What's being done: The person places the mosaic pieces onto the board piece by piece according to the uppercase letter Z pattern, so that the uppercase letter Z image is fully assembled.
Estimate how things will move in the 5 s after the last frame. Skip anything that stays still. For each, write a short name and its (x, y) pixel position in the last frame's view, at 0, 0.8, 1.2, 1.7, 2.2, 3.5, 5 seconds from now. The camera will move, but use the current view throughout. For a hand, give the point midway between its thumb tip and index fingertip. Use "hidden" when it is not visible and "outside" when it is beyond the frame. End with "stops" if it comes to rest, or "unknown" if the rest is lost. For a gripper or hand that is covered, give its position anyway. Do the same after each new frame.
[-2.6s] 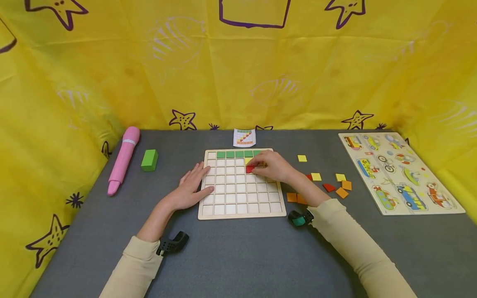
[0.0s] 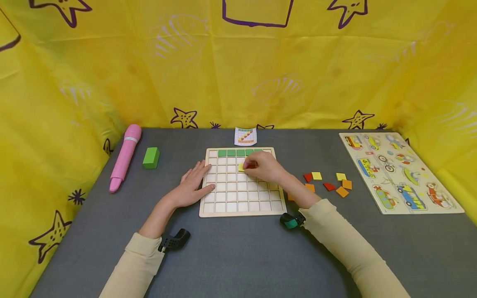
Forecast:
red quarter-circle tile: (308, 177) (307, 177) (307, 177) (301, 174) (283, 174) (242, 177) (241, 176)
right hand: (242, 171) (280, 174) (304, 176) (300, 175) (282, 176) (240, 177) (300, 175)

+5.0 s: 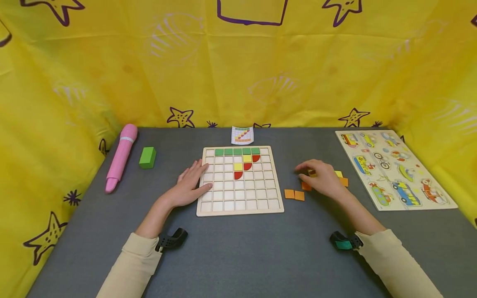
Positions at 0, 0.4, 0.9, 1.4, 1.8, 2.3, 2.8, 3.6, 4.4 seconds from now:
yellow square tile: (312, 174) (307, 173) (299, 172) (288, 173) (264, 173) (236, 175) (227, 176) stops
right hand: (296, 174) (303, 173) (298, 172) (287, 174) (263, 175) (237, 180) (227, 179) (275, 179) (319, 185)

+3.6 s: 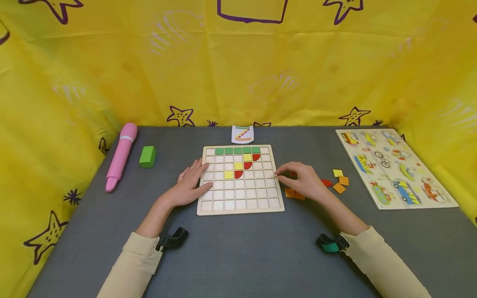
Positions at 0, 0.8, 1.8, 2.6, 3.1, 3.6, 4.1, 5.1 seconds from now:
red quarter-circle tile: (327, 183) (324, 184) (316, 181) (269, 177) (240, 181) (230, 183) stops
right hand: (275, 178) (319, 185) (313, 182) (265, 179) (235, 185) (226, 185) (229, 183) (270, 179)

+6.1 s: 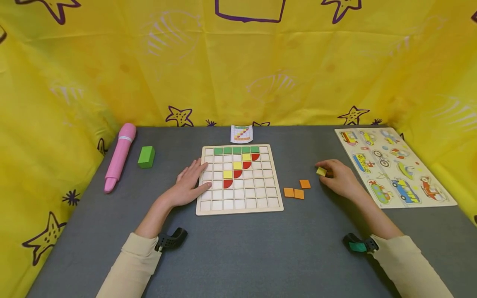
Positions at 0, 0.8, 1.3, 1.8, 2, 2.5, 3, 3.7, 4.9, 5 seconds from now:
yellow square tile: (321, 171) (308, 171) (278, 173) (243, 180) (231, 183) (217, 184) stops
right hand: (319, 172) (308, 172) (276, 174) (241, 182) (229, 185) (216, 187) (216, 186) (267, 186) (289, 192) (289, 193)

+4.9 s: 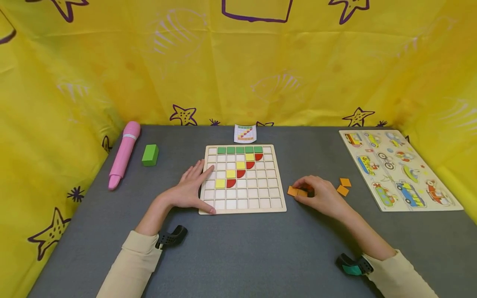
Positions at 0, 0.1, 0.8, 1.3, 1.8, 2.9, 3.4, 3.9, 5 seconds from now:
orange square tile: (302, 194) (302, 193) (286, 186) (261, 188) (231, 194) (220, 194) stops
right hand: (293, 193) (293, 194) (286, 188) (261, 190) (231, 198) (221, 198) (246, 195) (280, 195) (293, 194)

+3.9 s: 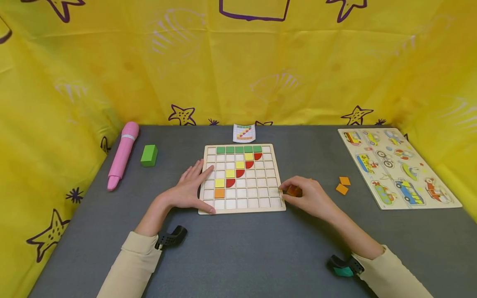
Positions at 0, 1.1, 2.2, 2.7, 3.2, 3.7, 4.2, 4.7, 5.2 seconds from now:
orange square tile: (292, 190) (293, 191) (250, 192) (235, 194) (230, 193) stops
right hand: (279, 195) (292, 193) (249, 195) (234, 196) (230, 197) (243, 195) (275, 191) (302, 185) (307, 183)

